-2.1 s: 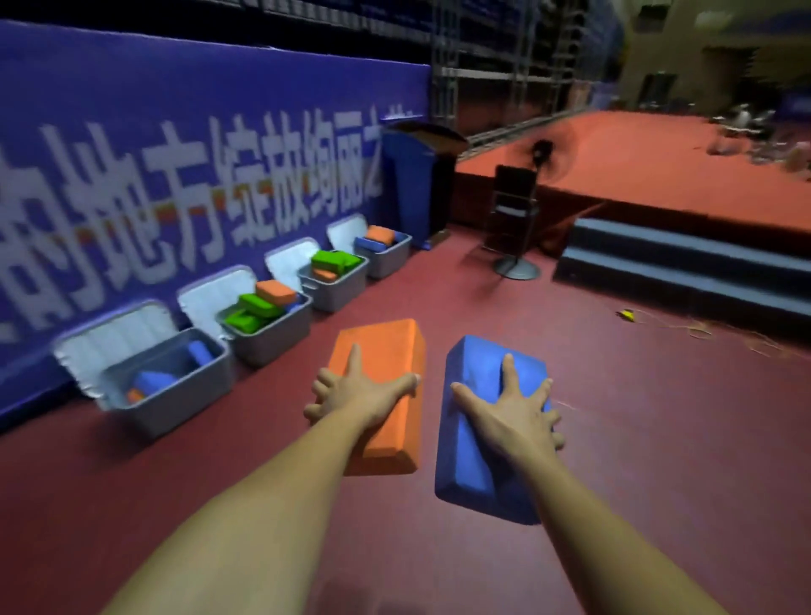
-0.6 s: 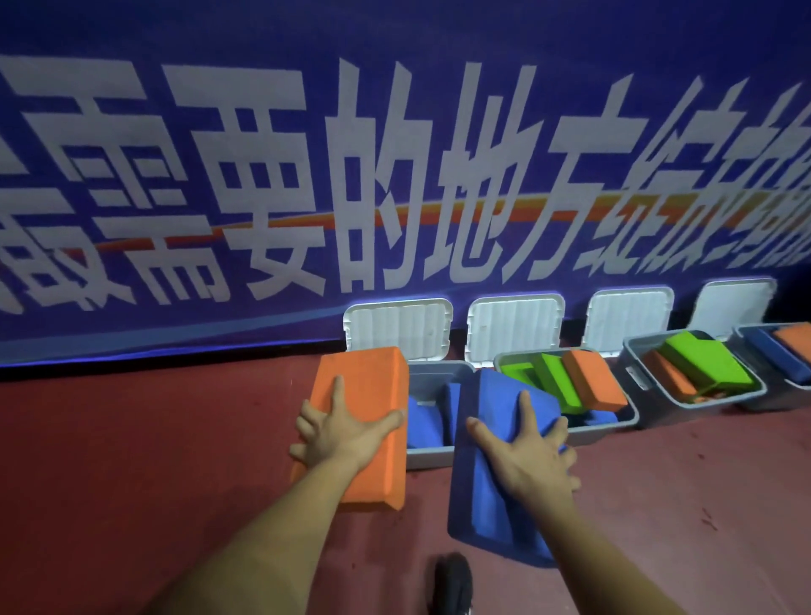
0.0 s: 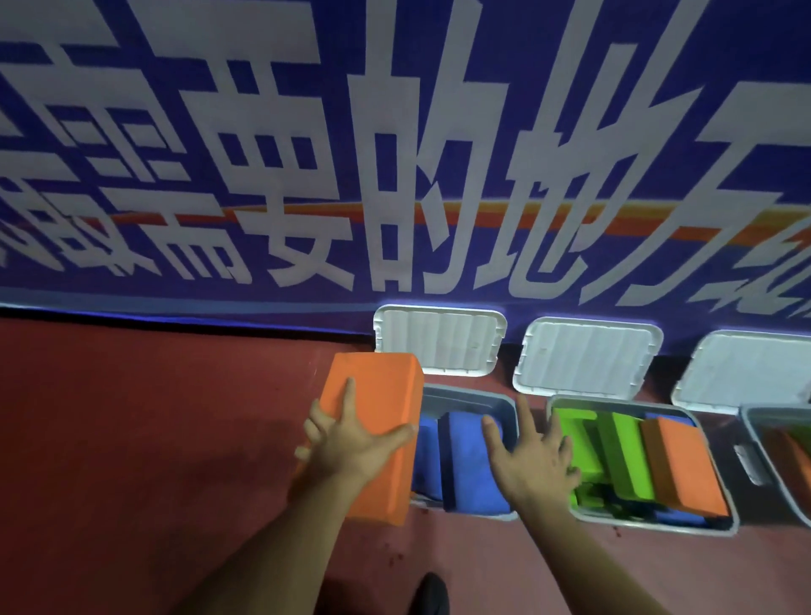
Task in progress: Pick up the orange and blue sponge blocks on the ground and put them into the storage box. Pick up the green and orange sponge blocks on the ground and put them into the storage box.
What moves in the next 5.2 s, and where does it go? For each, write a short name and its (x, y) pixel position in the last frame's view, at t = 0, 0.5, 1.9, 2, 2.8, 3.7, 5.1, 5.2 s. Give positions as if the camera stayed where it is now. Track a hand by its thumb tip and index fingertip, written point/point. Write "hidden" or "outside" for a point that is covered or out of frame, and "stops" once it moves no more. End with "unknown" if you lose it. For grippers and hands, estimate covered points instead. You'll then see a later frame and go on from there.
orange sponge block: (365, 435) (449, 459) stops
left hand: (414, 426)/(349, 377) (442, 390)/(410, 368) unknown
right hand: (486, 419)/(522, 397) (515, 425)/(536, 408) unknown

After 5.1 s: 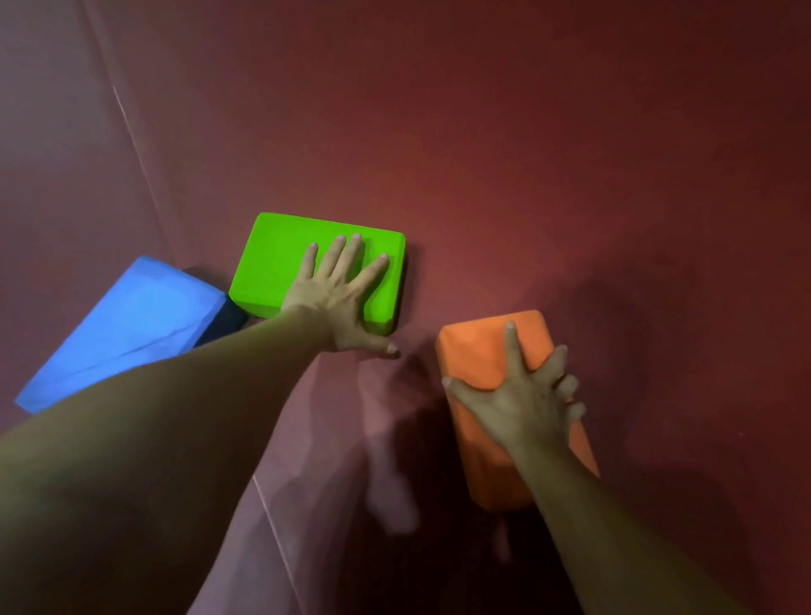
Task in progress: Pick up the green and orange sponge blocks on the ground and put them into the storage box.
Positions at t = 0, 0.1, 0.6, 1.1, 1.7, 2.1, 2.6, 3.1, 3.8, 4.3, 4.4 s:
green sponge block: (319, 270) (321, 271) (332, 277) (355, 328) hidden hidden hidden hidden hidden hidden hidden

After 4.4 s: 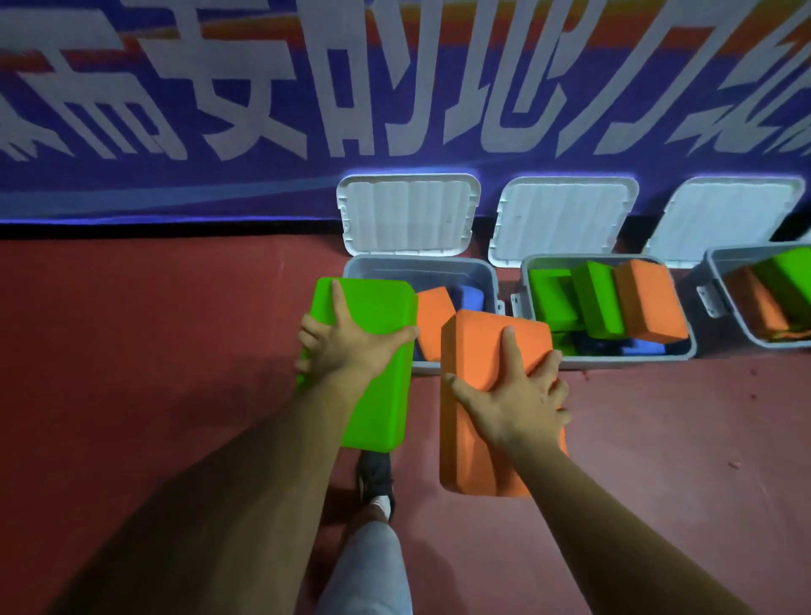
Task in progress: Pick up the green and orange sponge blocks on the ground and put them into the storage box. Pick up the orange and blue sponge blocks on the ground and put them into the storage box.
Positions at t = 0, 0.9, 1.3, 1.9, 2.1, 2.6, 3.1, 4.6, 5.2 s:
green sponge block: (360, 361) (374, 273) (374, 273) (374, 273) hidden hidden hidden hidden hidden
orange sponge block: (502, 402) (400, 307) (400, 307) (400, 307) (400, 307) hidden hidden hidden hidden
left hand: (422, 328)/(333, 282) (366, 202)/(345, 201) (433, 197)/(416, 198) outside outside unknown
right hand: (449, 375)/(512, 329) (390, 208)/(428, 189) (466, 230)/(505, 212) outside outside unknown

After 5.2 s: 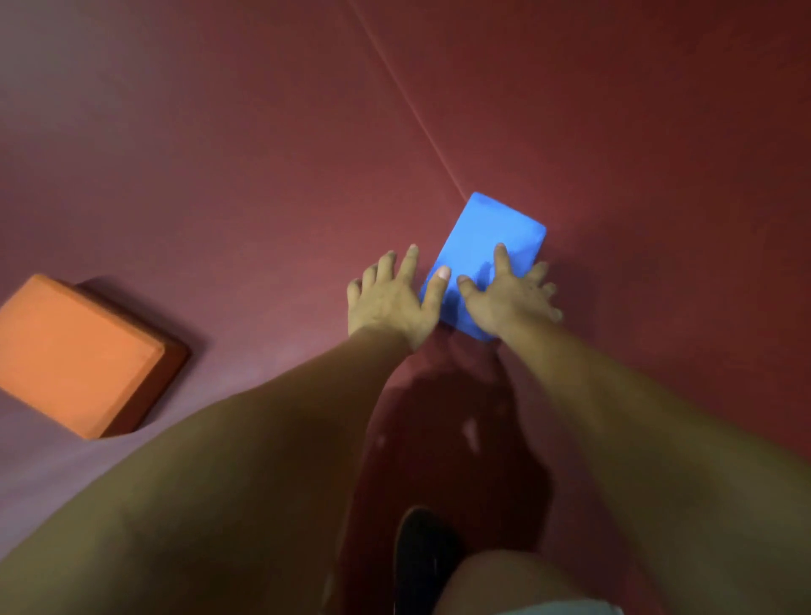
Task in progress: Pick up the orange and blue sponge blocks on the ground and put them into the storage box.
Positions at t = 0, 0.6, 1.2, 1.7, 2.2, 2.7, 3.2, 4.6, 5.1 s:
orange sponge block: (84, 355) (84, 355) (84, 355) (84, 355) (110, 341) (168, 314) (201, 262) hidden hidden
blue sponge block: (484, 264) (481, 266) (242, 260) (240, 272) (242, 276) (284, 259) (374, 249) hidden hidden
left hand: (441, 274)/(412, 246) (356, 262)/(334, 234) (86, 316)/(37, 303) (109, 316)/(56, 310) (153, 321)/(96, 294) (208, 300)/(121, 272) (220, 216)/(110, 162) unknown
right hand: (461, 276)/(504, 245) (407, 269)/(463, 232) (171, 322)/(153, 237) (180, 337)/(173, 258) (183, 339)/(174, 264) (215, 313)/(230, 240) (247, 244)/(327, 161) unknown

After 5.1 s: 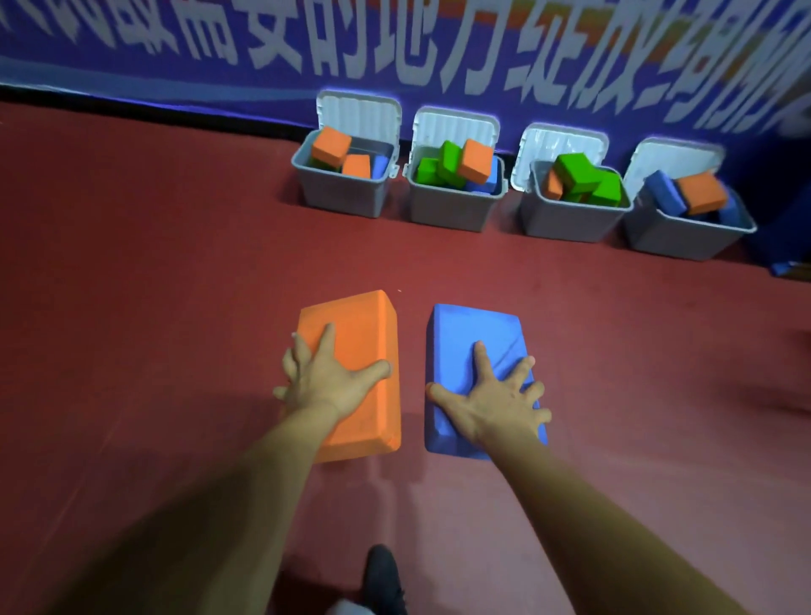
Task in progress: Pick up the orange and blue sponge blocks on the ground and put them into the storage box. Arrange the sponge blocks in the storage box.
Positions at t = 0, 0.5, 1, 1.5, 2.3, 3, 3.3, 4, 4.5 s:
orange sponge block: (346, 375) (360, 242) (338, 166) (347, 148) (360, 172) stops
blue sponge block: (483, 380) (450, 255) (419, 179) (408, 153) (360, 143) stops
left hand: (389, 365)/(327, 321) (400, 189)/(354, 167) (365, 99)/(332, 87) (368, 78)/(342, 69) (343, 81)/(334, 85) (320, 64)/(316, 75) (300, 77)/(300, 90) (291, 149)/(292, 153) (295, 146)/(293, 146)
right hand: (431, 385)/(481, 342) (420, 200)/(454, 185) (387, 109)/(414, 104) (383, 81)/(406, 82) (360, 87)/(376, 87) (338, 78)/(350, 75) (317, 99)/(330, 94) (305, 154)/(317, 149) (307, 145)/(321, 141)

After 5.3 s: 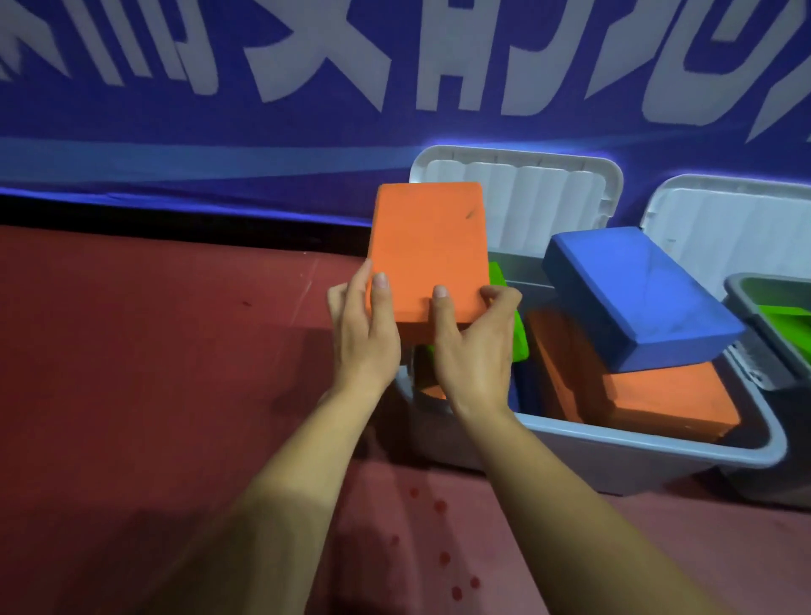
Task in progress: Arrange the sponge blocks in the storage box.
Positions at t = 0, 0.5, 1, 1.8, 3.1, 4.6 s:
green sponge block: (507, 311) (507, 311) (507, 311) (473, 311) (373, 234) (335, 407)
orange sponge block: (430, 257) (313, 368) (292, 424) stops
left hand: (378, 275)/(366, 263) (274, 376)/(258, 360) (273, 419)/(268, 416) (437, 304)/(434, 294) (345, 274)/(320, 249) (615, 327)/(596, 304)
right hand: (445, 289)/(483, 289) (316, 382)/(344, 365) (301, 450)/(313, 442) (474, 321)/(499, 299) (415, 286)/(431, 247) (689, 316)/(742, 291)

